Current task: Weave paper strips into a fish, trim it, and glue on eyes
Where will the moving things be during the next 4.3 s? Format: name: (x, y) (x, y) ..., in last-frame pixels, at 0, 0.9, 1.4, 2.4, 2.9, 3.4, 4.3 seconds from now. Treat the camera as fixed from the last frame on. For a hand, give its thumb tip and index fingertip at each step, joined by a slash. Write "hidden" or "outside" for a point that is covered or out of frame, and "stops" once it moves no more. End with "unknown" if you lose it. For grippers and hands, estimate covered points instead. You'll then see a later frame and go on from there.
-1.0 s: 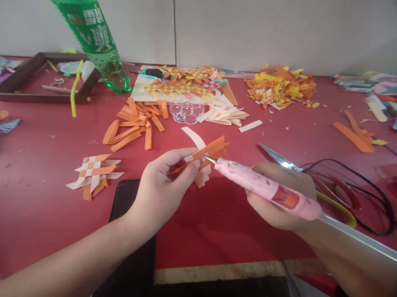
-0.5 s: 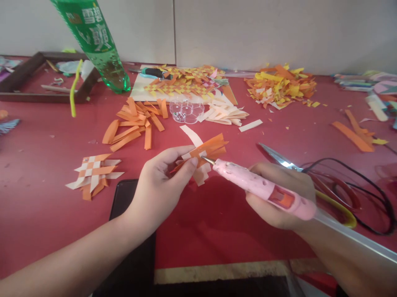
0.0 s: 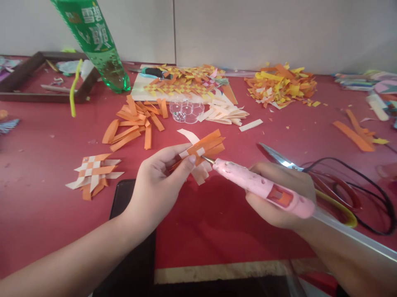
orange and cream woven paper piece: (198, 153) (197, 152) (196, 147) (231, 199) (227, 204) (221, 194) (220, 190)
pink hot glue gun: (261, 186) (259, 186) (280, 145) (243, 141) stops
left hand: (195, 155)/(200, 149) (193, 155)/(197, 147) (190, 151)/(189, 138) (230, 197)/(231, 181) (226, 202)/(235, 204) (222, 182)/(232, 184) (221, 174)/(221, 180)
right hand: (255, 184)/(249, 184) (254, 184)/(252, 187) (254, 157)/(261, 165) (243, 149)/(256, 143) (241, 176)/(235, 181) (238, 192)/(229, 194) (243, 212)/(229, 197)

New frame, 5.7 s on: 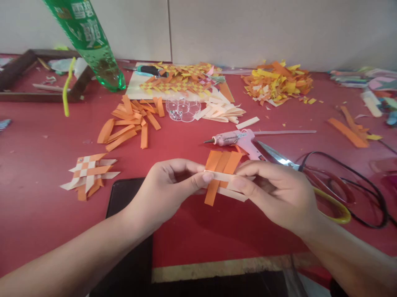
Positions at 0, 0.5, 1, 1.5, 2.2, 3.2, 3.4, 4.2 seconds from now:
orange and cream woven paper piece: (220, 177) (219, 177) (225, 180) (230, 183) (231, 190) (231, 180) (233, 184) (202, 154)
left hand: (213, 174)/(212, 178) (213, 173)/(212, 177) (220, 184)/(216, 189) (224, 188)/(222, 196) (230, 195)/(225, 194) (217, 177)/(227, 179) (210, 186)/(229, 179) (197, 158)/(195, 163)
right hand: (232, 177)/(235, 187) (231, 177)/(235, 188) (226, 186)/(225, 188) (226, 189)/(220, 190) (229, 186)/(222, 190) (235, 174)/(227, 179) (233, 177)/(226, 179) (246, 150)/(247, 145)

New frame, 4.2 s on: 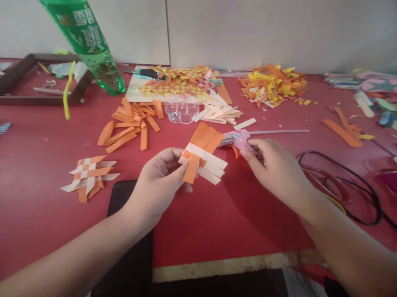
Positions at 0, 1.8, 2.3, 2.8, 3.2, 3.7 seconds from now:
orange and cream woven paper piece: (200, 155) (199, 159) (198, 159) (199, 158) (208, 165) (222, 184)
pink hot glue gun: (238, 139) (264, 183) (264, 184) (248, 150) (241, 134) (239, 133)
left hand: (196, 159)/(194, 164) (194, 163)/(199, 157) (194, 163)/(200, 159) (191, 157)/(193, 160) (200, 164)/(201, 171) (216, 191)/(211, 197)
right hand: (244, 151)/(245, 146) (249, 177)/(248, 178) (251, 176)/(249, 178) unknown

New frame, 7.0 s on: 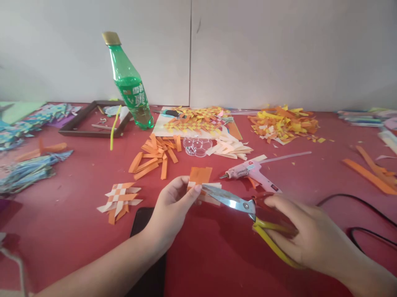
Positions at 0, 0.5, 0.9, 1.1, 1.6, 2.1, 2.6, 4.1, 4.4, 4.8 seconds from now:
orange and cream woven paper piece: (200, 183) (203, 188) (206, 188) (206, 189) (208, 191) (210, 193) (209, 193) (193, 181) (197, 184) (197, 184)
scissors with yellow and red handles: (249, 207) (252, 207) (253, 208) (253, 209) (254, 211) (256, 212) (255, 213) (256, 214) (256, 209) (255, 208)
left hand: (201, 183)/(197, 185) (201, 186)/(203, 188) (204, 187)/(199, 186) (206, 189)/(201, 188) (207, 192)/(202, 191) (207, 194)/(201, 194) (207, 194)/(201, 193) (196, 185)/(186, 186) (201, 188)/(195, 193) (202, 188)/(198, 194)
right hand: (264, 217)/(268, 210) (267, 216)/(273, 209) (269, 221)/(274, 210) (270, 222)/(275, 209) (272, 222)/(275, 210) (273, 222)/(275, 210) (276, 222)/(277, 211) (268, 225)/(273, 209) (270, 222)/(275, 207) (269, 221)/(274, 205)

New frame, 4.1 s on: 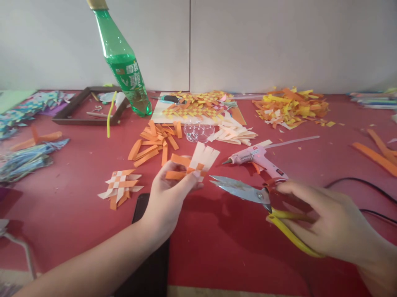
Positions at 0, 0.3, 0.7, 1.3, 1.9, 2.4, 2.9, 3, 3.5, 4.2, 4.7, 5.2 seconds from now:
orange and cream woven paper piece: (195, 166) (199, 168) (200, 169) (201, 171) (200, 172) (202, 173) (202, 174) (202, 174) (202, 173) (203, 176) stops
left hand: (198, 169)/(188, 172) (204, 173)/(198, 178) (205, 172)/(201, 179) (206, 172)/(196, 179) (206, 174)/(199, 175) (208, 175)/(199, 176) (208, 175)/(201, 173) (208, 174)/(201, 173) (210, 175)/(203, 175) (210, 176)/(203, 177) (213, 178)/(206, 180) (212, 180)/(209, 181)
right hand: (273, 209)/(278, 192) (275, 205)/(280, 190) (273, 204)/(279, 189) (274, 204)/(280, 191) (272, 205)/(280, 193) (276, 205)/(281, 194) (276, 205)/(283, 193) (277, 205)/(283, 192) (276, 206)/(281, 193) (276, 206)/(282, 193) (280, 205)/(281, 194) (285, 206)/(285, 196)

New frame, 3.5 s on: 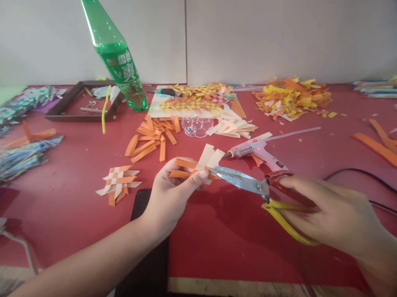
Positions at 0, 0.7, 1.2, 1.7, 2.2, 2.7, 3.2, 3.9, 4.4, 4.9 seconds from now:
orange and cream woven paper piece: (200, 167) (202, 170) (203, 170) (203, 173) (204, 174) (203, 175) (200, 176) (188, 167) (186, 163) (196, 169)
scissors with yellow and red handles: (262, 187) (263, 188) (264, 189) (266, 189) (268, 191) (266, 190) (263, 190) (270, 178) (277, 177) hidden
left hand: (208, 169)/(201, 169) (208, 170)/(201, 171) (211, 172)/(204, 174) (211, 173)/(208, 175) (211, 175)/(207, 180) (209, 174)/(209, 178) (205, 172)/(208, 174) (194, 166)/(191, 168) (201, 164)/(193, 160) (209, 170)/(203, 170)
right hand: (276, 198)/(281, 185) (275, 199)/(282, 185) (280, 197)/(281, 186) (285, 198)/(285, 188) (283, 199)/(286, 187) (283, 198)/(284, 187) (280, 199)/(283, 186) (283, 189)/(288, 177) (288, 191)/(298, 178) unknown

